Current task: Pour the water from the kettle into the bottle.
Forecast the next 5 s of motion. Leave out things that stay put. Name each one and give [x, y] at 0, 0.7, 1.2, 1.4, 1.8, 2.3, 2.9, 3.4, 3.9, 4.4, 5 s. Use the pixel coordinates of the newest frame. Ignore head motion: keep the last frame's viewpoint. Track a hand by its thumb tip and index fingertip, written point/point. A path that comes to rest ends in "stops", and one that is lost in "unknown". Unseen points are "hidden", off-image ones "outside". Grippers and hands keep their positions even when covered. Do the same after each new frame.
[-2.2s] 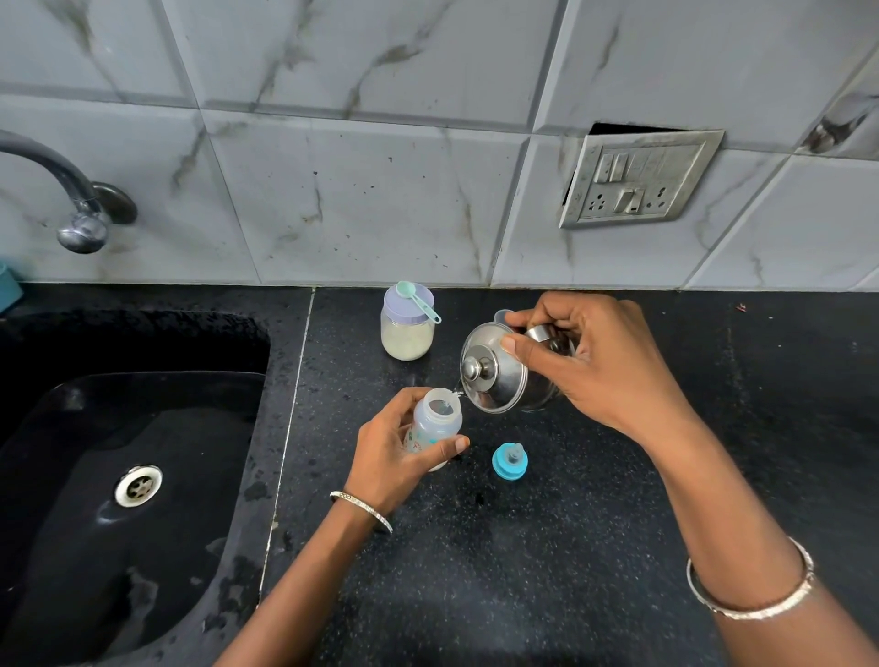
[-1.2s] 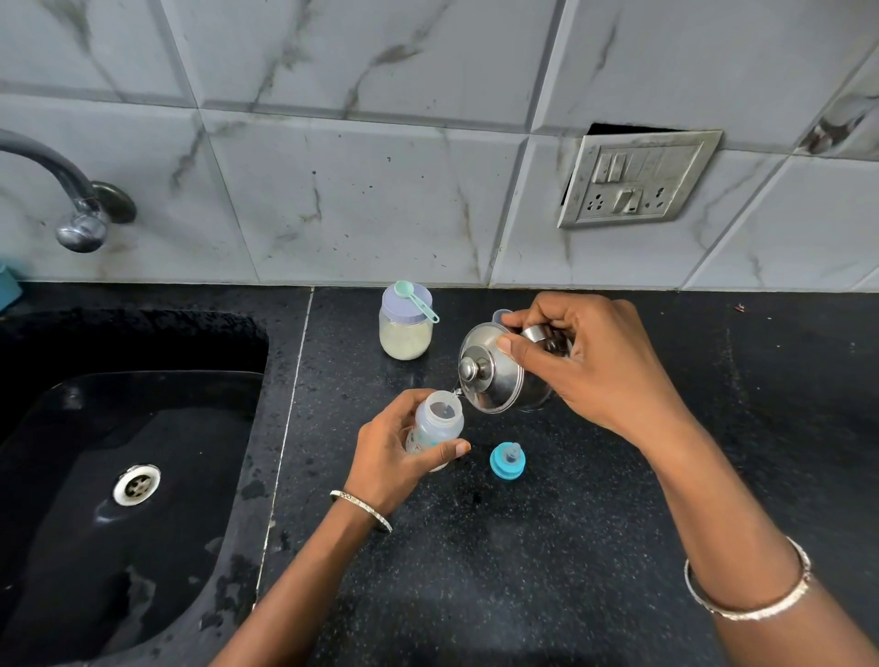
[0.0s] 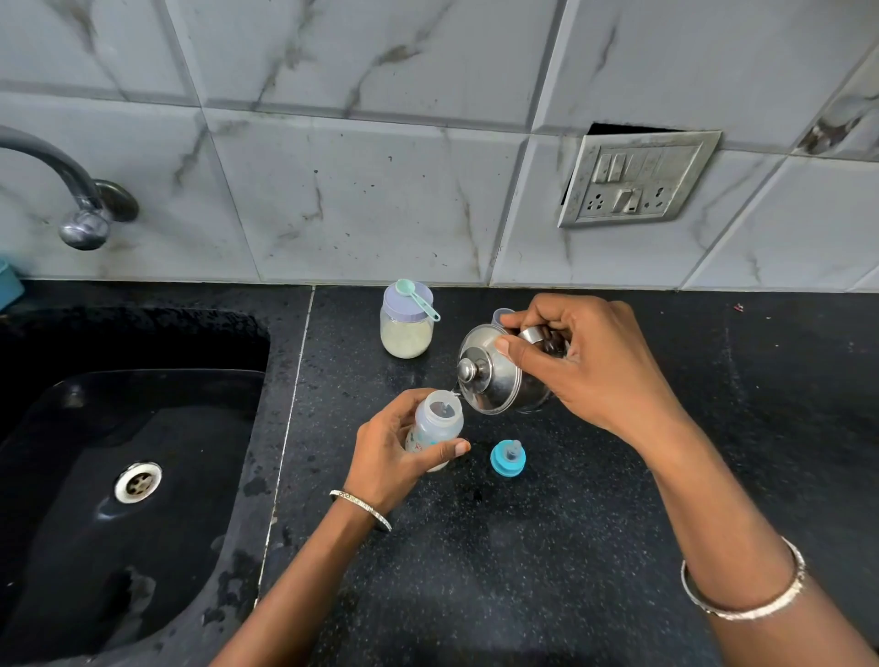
small steel kettle: [504, 369] [505, 366] [498, 365] [497, 366] [495, 366] [489, 371] [487, 378] [486, 379] [483, 373] stops
left hand: [469, 443]/[444, 397] [468, 436]/[444, 391] [467, 433]/[444, 387] [466, 434]/[442, 387] [466, 434]/[442, 387] [460, 434]/[436, 390] [460, 438]/[429, 397] stops

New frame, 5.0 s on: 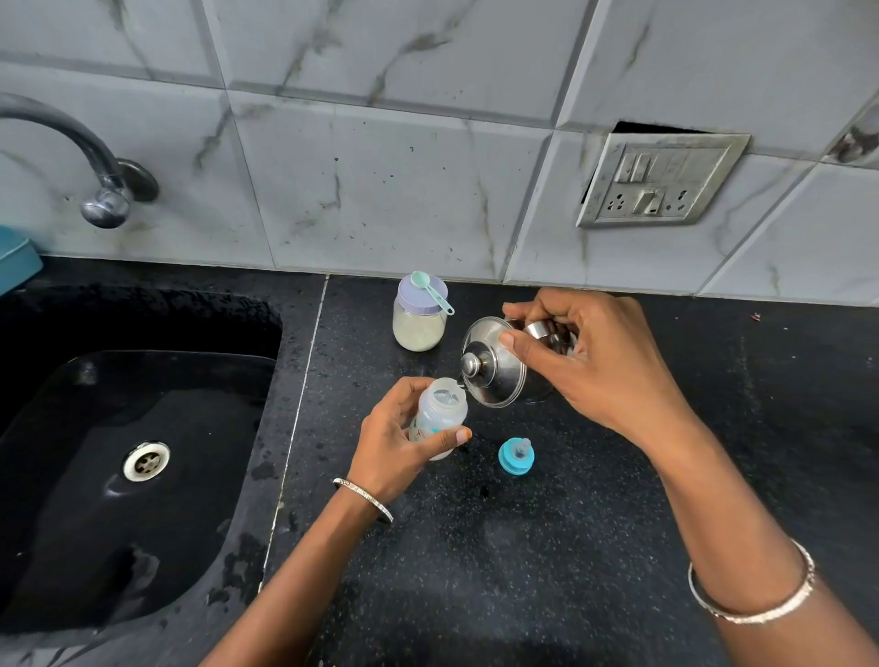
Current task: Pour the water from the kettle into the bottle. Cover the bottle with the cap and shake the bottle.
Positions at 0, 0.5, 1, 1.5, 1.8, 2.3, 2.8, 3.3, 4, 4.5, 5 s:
small steel kettle: [508, 362] [508, 362] [512, 364] [538, 361] [573, 335] [583, 319] stops
translucent baby bottle: [439, 418] [438, 419] [434, 417] [433, 410] [417, 381] [411, 372] [413, 375] [417, 391] [434, 431] [435, 444] [440, 451]
blue screw ring with nipple: [516, 455] [516, 455] [516, 455] [516, 455] [516, 455] [516, 455] [516, 455] [516, 455] [464, 399] [465, 414] [471, 419]
left hand: [468, 433]/[441, 392] [467, 433]/[443, 392] [463, 431]/[439, 389] [465, 421]/[436, 385] [447, 391]/[421, 359] [436, 385]/[414, 352] [445, 388]/[415, 356] [446, 408]/[420, 371] [473, 451]/[449, 402] [483, 463]/[460, 408] [488, 469]/[468, 412]
right hand: [508, 336]/[526, 342] [506, 334]/[526, 341] [519, 336]/[531, 343] [570, 334]/[578, 347] [604, 325]/[615, 335] [608, 316]/[614, 324] [618, 311]/[624, 322] [494, 475]/[510, 421] [466, 425]/[444, 371] [432, 418]/[488, 414] [446, 440]/[480, 413]

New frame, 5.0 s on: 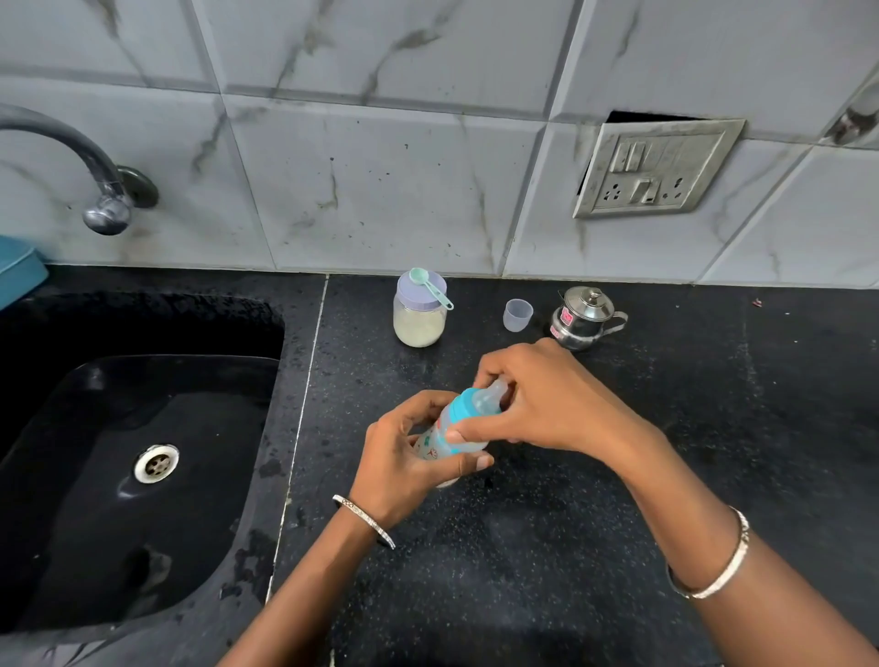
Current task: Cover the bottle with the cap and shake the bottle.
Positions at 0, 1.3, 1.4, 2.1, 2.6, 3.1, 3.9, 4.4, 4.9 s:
translucent baby bottle: [442, 443] [440, 433] [441, 434] [454, 445] [453, 431] [446, 410] [444, 406] [399, 395] [415, 399]
blue screw ring with nipple: [471, 410] [467, 398] [467, 400] [472, 394] [472, 388] [471, 379] [450, 363] [403, 350] [422, 356]
clear plastic bottle cap: [516, 315] [516, 315] [516, 315] [516, 315] [516, 315] [516, 315] [516, 315] [516, 315] [487, 332]
left hand: [490, 458]/[468, 404] [478, 440]/[459, 386] [477, 441]/[462, 388] [474, 443]/[474, 405] [483, 432]/[475, 392] [491, 419]/[460, 367] [472, 394]/[449, 365] [425, 379]/[402, 354] [440, 381]/[418, 357]
right hand: [447, 430]/[480, 404] [457, 442]/[457, 360] [467, 440]/[449, 368] [475, 432]/[452, 366] [463, 407]/[452, 370] [460, 405]/[455, 361] [474, 377]/[468, 340] [533, 345]/[501, 304] [493, 309]/[475, 306]

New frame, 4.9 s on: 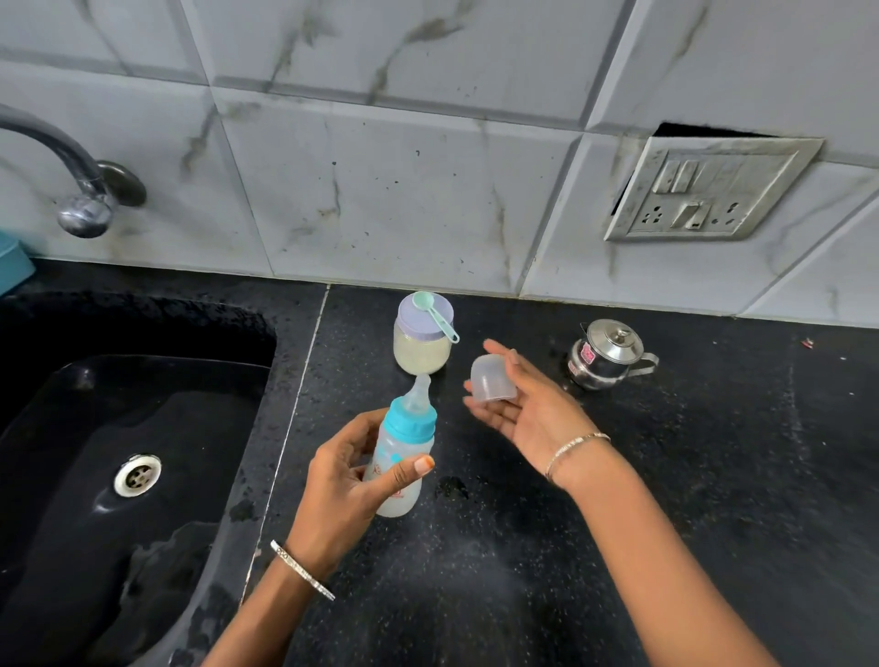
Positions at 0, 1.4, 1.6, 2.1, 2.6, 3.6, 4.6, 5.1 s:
translucent baby bottle: [398, 472] [429, 545] [425, 534] [442, 560] [511, 544] [596, 548] [579, 564] [606, 555]
blue screw ring with nipple: [411, 418] [468, 463] [456, 455] [479, 495] [537, 471] [648, 488] [640, 494] [658, 489]
clear plastic bottle cap: [493, 378] [483, 448] [470, 444] [493, 480] [550, 457] [680, 480] [673, 487] [690, 481]
left hand: [426, 460]/[409, 412] [455, 510]/[458, 481] [448, 501]/[443, 462] [424, 475]/[454, 495] [394, 479]/[373, 458] stops
right hand: [501, 354]/[482, 346] [493, 448]/[498, 414] [470, 462]/[485, 405] [444, 516]/[486, 423] [511, 469]/[532, 410] [581, 525]/[645, 418] [583, 549]/[636, 422] [606, 538]/[650, 402]

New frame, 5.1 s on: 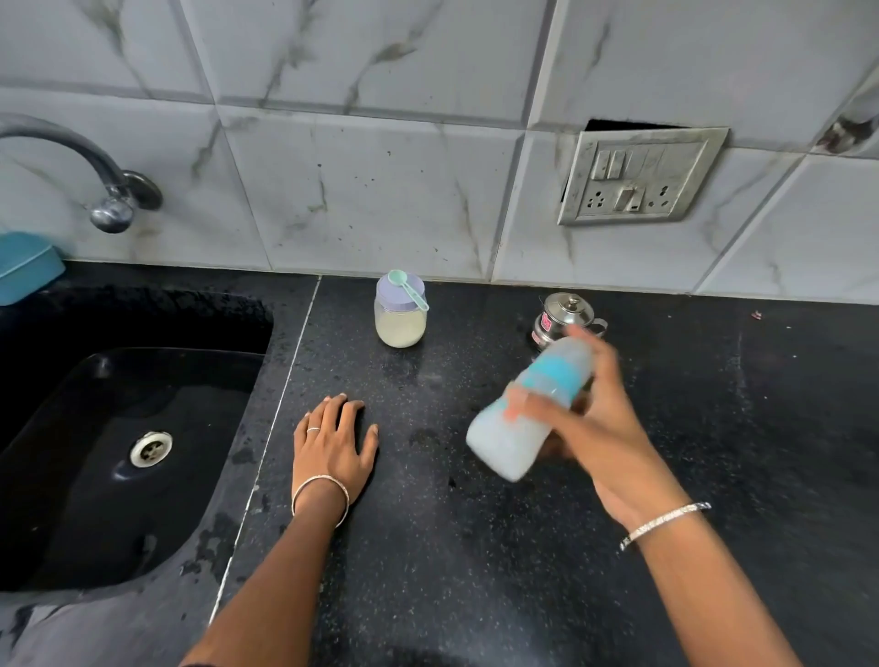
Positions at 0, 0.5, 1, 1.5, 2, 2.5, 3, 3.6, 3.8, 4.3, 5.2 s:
translucent baby bottle: [518, 429] [504, 445] [526, 421] [500, 448] [522, 389] [513, 450] [503, 410] [511, 421] [534, 394] [489, 468] [492, 450]
blue screw ring with nipple: [555, 375] [539, 386] [562, 375] [527, 386] [572, 359] [525, 387] [550, 370] [546, 372] [575, 358] [497, 409] [505, 392]
clear plastic bottle cap: [569, 359] [553, 366] [575, 360] [538, 365] [592, 351] [529, 363] [569, 356] [559, 356] [590, 349] [500, 390] [509, 372]
right hand: [507, 402]/[557, 320] [495, 415]/[542, 332] [518, 384]/[560, 335] [487, 414]/[529, 341] [520, 362]/[574, 327] [500, 416]/[521, 331] [508, 388]/[550, 337] [506, 397]/[544, 342] [539, 369]/[572, 329] [473, 425]/[502, 365] [478, 402]/[506, 346]

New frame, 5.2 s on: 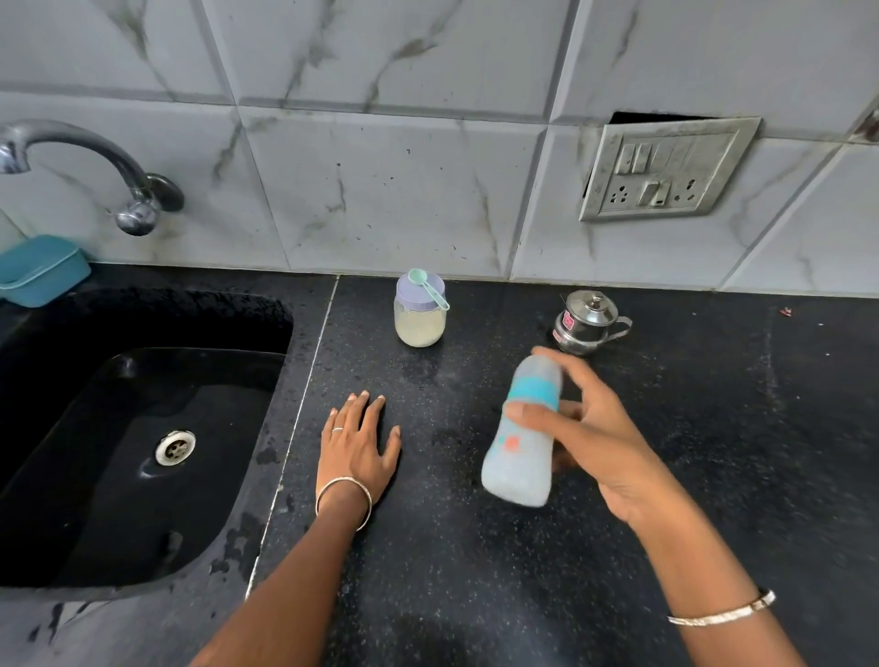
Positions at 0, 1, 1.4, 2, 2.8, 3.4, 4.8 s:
translucent baby bottle: [522, 452] [533, 392] [509, 432] [507, 463] [527, 409] [541, 394] [505, 468]
blue screw ring with nipple: [534, 393] [577, 360] [535, 378] [517, 396] [566, 360] [586, 355] [521, 401]
clear plastic bottle cap: [538, 373] [596, 349] [547, 360] [521, 375] [582, 343] [602, 342] [528, 376]
right hand: [507, 404]/[534, 346] [537, 359]/[581, 323] [507, 393]/[538, 338] [501, 415]/[512, 347] [532, 377]/[569, 309] [550, 365]/[584, 311] [499, 425]/[516, 345]

